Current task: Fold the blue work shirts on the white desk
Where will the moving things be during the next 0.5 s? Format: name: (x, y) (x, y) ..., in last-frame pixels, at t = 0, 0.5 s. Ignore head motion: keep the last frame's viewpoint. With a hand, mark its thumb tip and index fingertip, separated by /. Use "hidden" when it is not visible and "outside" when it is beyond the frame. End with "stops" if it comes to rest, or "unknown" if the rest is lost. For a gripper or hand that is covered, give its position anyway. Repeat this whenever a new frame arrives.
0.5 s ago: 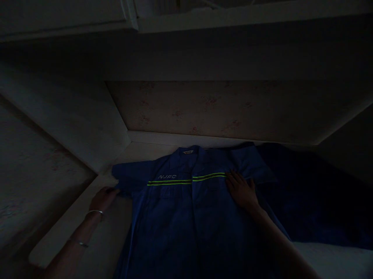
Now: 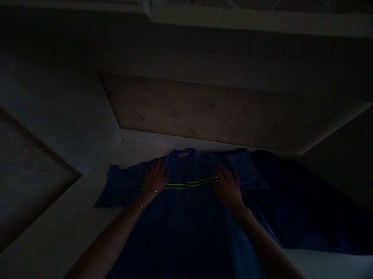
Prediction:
left hand: (169, 171)/(166, 163) (168, 161)/(166, 154)
right hand: (214, 178)/(213, 169) (181, 171)/(183, 163)

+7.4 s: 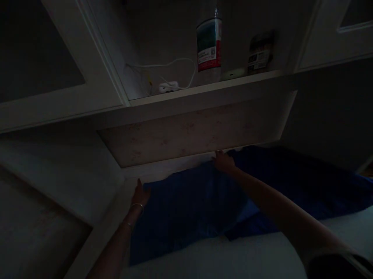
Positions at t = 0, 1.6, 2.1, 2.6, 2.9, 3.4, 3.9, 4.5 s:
blue work shirt with thin yellow stripes: (185, 209) (232, 183) (259, 195) (255, 197) (256, 199) (259, 192) (270, 190) (265, 192)
left hand: (152, 189)/(144, 181) (193, 179)/(191, 178) (222, 190)/(220, 188) (205, 171)/(201, 164) (218, 181)/(215, 174) (259, 224)/(256, 206) (259, 231)/(260, 215) (260, 213)/(252, 198)

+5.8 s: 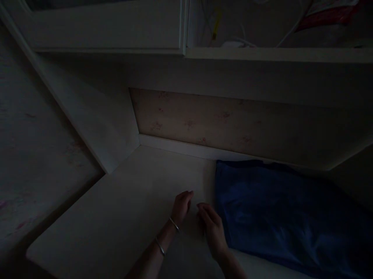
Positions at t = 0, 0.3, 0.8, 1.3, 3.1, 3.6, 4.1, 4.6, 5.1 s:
blue work shirt with thin yellow stripes: (283, 215) (283, 215) (283, 215) (283, 215) (323, 254) (280, 274) (293, 274) (246, 255) (152, 207)
left hand: (192, 192)/(189, 203) (197, 199)/(192, 208) (198, 199)/(195, 210) (198, 199)/(195, 210) (283, 254)/(291, 263) (281, 253)/(272, 245) (234, 202)/(232, 197) (192, 196)/(197, 189) (116, 156)/(123, 152)
right hand: (201, 208)/(196, 210) (198, 202)/(195, 213) (197, 201)/(195, 215) (196, 202)/(195, 216) outside (325, 243)/(317, 228) unknown

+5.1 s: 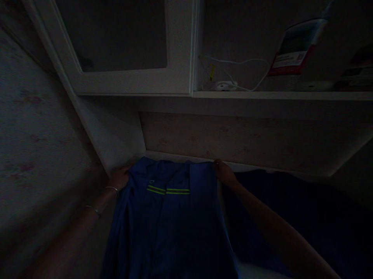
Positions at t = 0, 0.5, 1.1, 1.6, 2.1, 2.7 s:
blue work shirt with thin yellow stripes: (166, 221) (162, 213) (163, 219) (169, 210) (171, 197) (166, 207)
left hand: (130, 173)/(135, 168) (155, 183)/(154, 174) (140, 184)/(138, 180) (189, 174)/(185, 169) (190, 174)/(188, 169) (207, 188)/(205, 181)
right hand: (215, 164)/(213, 163) (185, 192)/(188, 178) (235, 198)/(234, 193) (185, 229)/(182, 216) (210, 184)/(207, 179) (225, 201)/(220, 195)

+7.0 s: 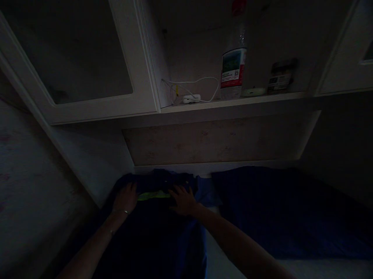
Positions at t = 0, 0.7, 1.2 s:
navy work shirt with wide yellow stripes: (149, 229) (158, 237) (158, 237)
left hand: (140, 195)/(139, 189) outside/(202, 265) outside
right hand: (171, 207)/(171, 188) (239, 188)/(234, 186) (249, 204)/(249, 202)

